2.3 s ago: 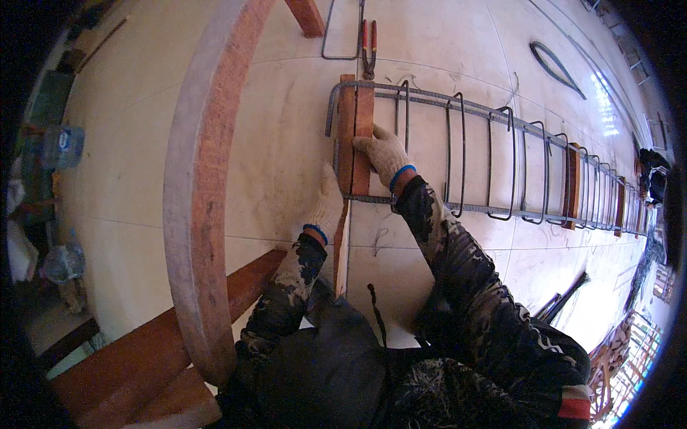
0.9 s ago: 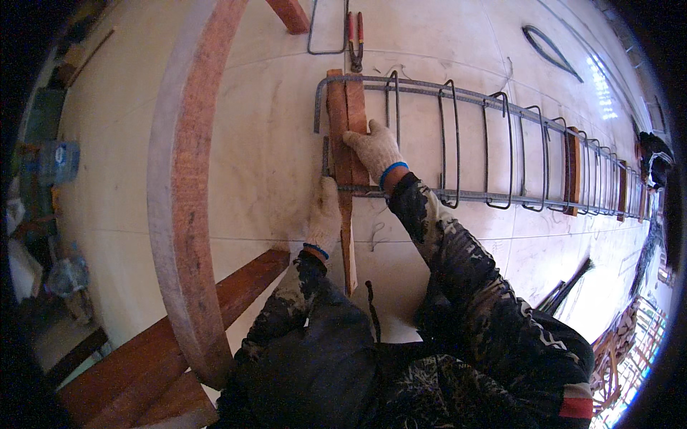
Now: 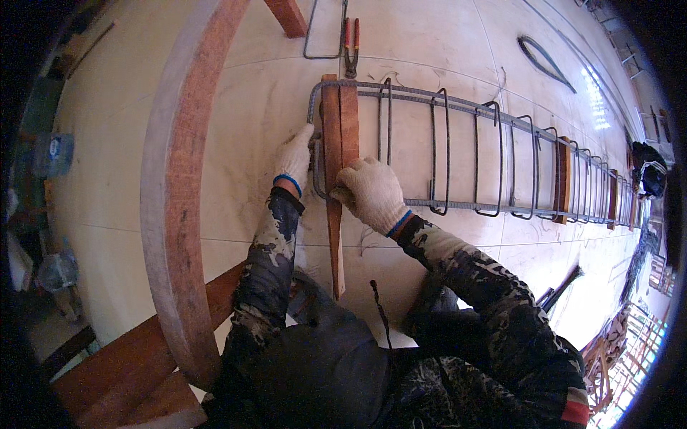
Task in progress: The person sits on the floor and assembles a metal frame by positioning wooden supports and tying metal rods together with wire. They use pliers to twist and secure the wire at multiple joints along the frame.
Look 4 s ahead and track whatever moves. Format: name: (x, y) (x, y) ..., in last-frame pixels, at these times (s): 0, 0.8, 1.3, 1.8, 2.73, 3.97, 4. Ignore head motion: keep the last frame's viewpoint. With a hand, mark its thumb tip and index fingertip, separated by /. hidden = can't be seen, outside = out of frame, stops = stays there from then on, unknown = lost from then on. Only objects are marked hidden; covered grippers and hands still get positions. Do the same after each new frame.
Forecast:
short reddish wooden block: (350, 134) (350, 134) (357, 131) (357, 128) (346, 131) (362, 186) (353, 186)
long steel rebar cage: (510, 163) (509, 162) (512, 165) (509, 163) (524, 175) (512, 170) (511, 168)
left hand: (308, 126)/(312, 135) (306, 123)/(322, 132) (334, 128)/(327, 135) (333, 135)/(318, 138) (326, 135)/(310, 136) (326, 135)/(318, 136) (322, 135)/(320, 138)
right hand: (340, 191)/(348, 184) (338, 186)/(341, 175) (350, 130)/(367, 130) (342, 134)/(354, 147) (337, 136)/(349, 145) (341, 198)/(355, 186) (341, 205)/(357, 184)

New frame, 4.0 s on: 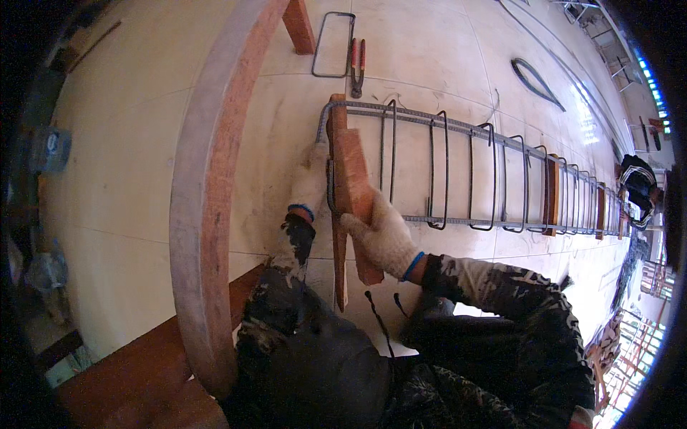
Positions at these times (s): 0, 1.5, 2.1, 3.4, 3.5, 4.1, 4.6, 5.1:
short reddish wooden block: (357, 198) (319, 176) (317, 180) (320, 174) (320, 174) (319, 171) stops
left hand: (325, 150)/(320, 152) (321, 187)/(310, 182) (330, 228)/(314, 215) (347, 232)/(327, 205) (348, 232)/(325, 204) (337, 233)/(324, 203) (338, 223)/(299, 203) (340, 209)/(300, 188)
right hand: (347, 216)/(361, 197) (339, 191)/(350, 178) (336, 196)/(351, 178) (324, 209)/(340, 203) (323, 207)/(339, 202) (324, 203)/(340, 197) (318, 197)/(339, 196) (357, 133)/(363, 133)

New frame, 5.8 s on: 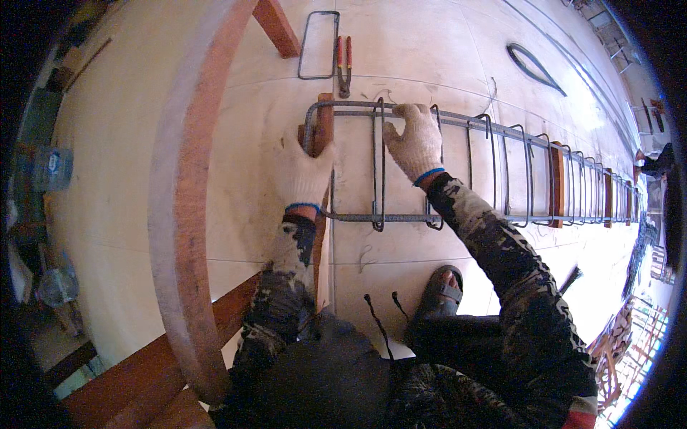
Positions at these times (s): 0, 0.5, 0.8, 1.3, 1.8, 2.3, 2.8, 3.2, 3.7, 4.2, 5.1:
short reddish wooden block: (307, 150) hidden hidden hidden hidden hidden (314, 163) (313, 188) (311, 186) (306, 185) (301, 187)
long steel rebar cage: (501, 175) (504, 173) (502, 172) (501, 173) (523, 177) (503, 174) (502, 174) (503, 174) (502, 168) (505, 173) (505, 175)
left hand: (329, 147)/(294, 136) (327, 131)/(303, 131) (328, 136)/(304, 137) (330, 130)/(310, 130) (326, 140)/(304, 129) (329, 139)/(306, 124) (316, 162)/(301, 154) (334, 252)/(294, 228) (334, 252)/(299, 228) (330, 254)/(295, 231) (325, 255)/(291, 232)
right hand: (391, 125)/(400, 111) (391, 119)/(389, 103) (383, 112)/(380, 104) (355, 105)/(351, 91) (333, 109)/(334, 109) (345, 108)/(340, 106) (345, 100)/(347, 89) (310, 102)/(329, 96) (314, 105)/(335, 103) (303, 111)/(322, 104) (297, 119)/(314, 106)

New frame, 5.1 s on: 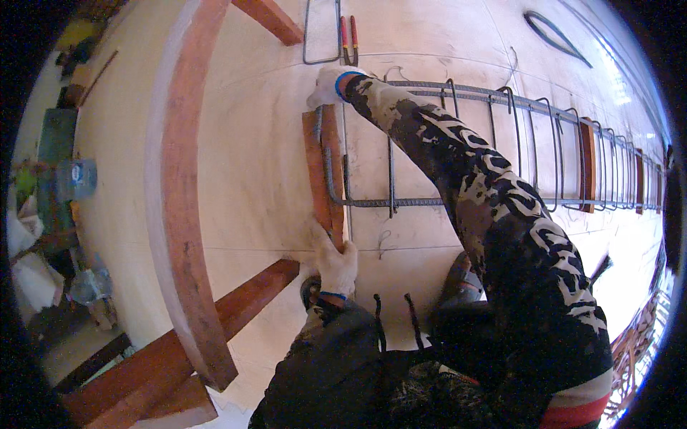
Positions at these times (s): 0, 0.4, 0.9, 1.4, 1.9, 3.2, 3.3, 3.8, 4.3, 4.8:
short reddish wooden block: (318, 174) (317, 172) (323, 177) (321, 176) (321, 171) (320, 168) (323, 168) (316, 170) (327, 144) (327, 144)
left hand: (346, 241)/(310, 220) (345, 245)/(311, 222) (354, 230)/(321, 199) (349, 231)/(325, 197) (354, 228)/(324, 193) (357, 227)/(313, 199) (358, 229)/(313, 204) (343, 228)/(309, 207) (362, 216)/(349, 193) (359, 276)/(346, 265)
right hand: (306, 106)/(324, 91) (310, 109)/(321, 79) (308, 133)/(315, 120) (313, 134)/(321, 127) (320, 130)/(325, 123) (368, 89)/(359, 80) (373, 89)/(362, 76) (488, 249)/(482, 234) (481, 258)/(484, 245) (469, 419)/(464, 421)

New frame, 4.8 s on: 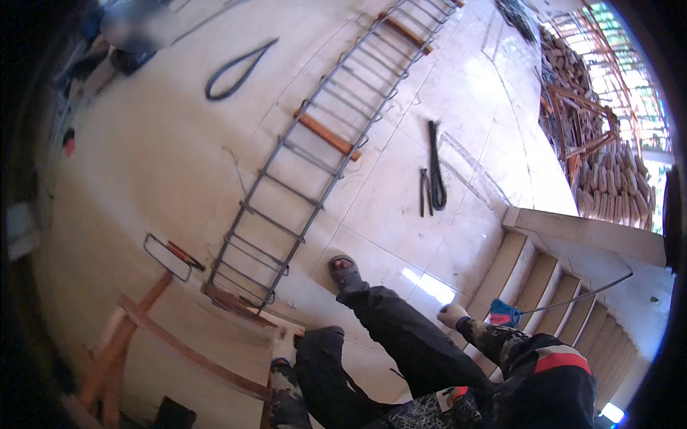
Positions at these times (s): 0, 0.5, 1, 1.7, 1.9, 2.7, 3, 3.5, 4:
long steel rebar cage: (317, 156) (317, 156) (317, 156) (317, 156) (317, 156) (340, 131) (333, 136) stops
left hand: (289, 328)/(285, 327) (366, 241)/(357, 239) (399, 193)/(386, 198) (349, 160)/(345, 182) (350, 160)/(347, 181) (310, 168)/(311, 173) (300, 183)/(297, 186) (419, 186)/(398, 189) (432, 183)/(419, 181)
right hand: (436, 316)/(440, 317) (416, 227)/(418, 223) (474, 151)/(472, 152) (460, 155)/(455, 160) (457, 161)/(453, 166) (335, 143)/(331, 137) (334, 143)/(333, 145) (446, 152)/(449, 153) (470, 139)/(466, 142)

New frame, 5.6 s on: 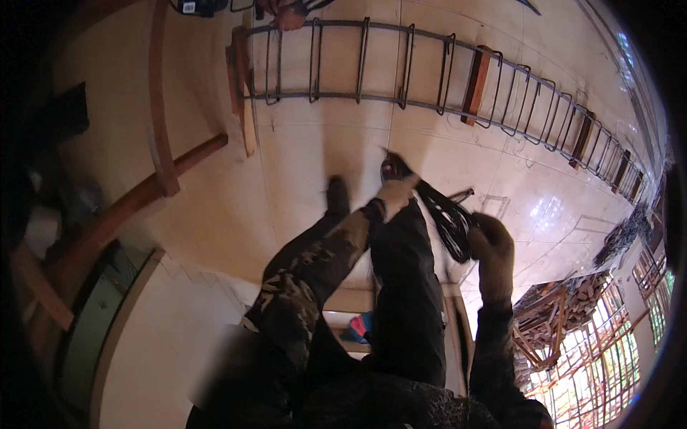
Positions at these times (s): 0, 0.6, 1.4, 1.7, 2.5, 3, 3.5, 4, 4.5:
bundle of black tie wire: (438, 209) (443, 166) (434, 183) (453, 173) (456, 166) stops
thin strand of tie wire: hidden hidden hidden hidden hidden (306, 149) (302, 141) (291, 130) (287, 138)
left hand: (408, 192)/(408, 177) (294, 135)/(285, 126) (393, 191)/(414, 176) (415, 187)/(432, 170) (302, 94)/(291, 118) (298, 118)/(303, 124) (285, 118)/(290, 121) (247, 116)/(251, 118) (245, 117)/(241, 115)
right hand: (473, 231)/(472, 217) (401, 166)/(417, 166) (403, 195)/(405, 194) (371, 229)/(371, 232) (339, 183)/(332, 183) (331, 140)/(335, 124) (336, 118)/(339, 113) (329, 142)/(336, 136) (326, 157)/(331, 152)

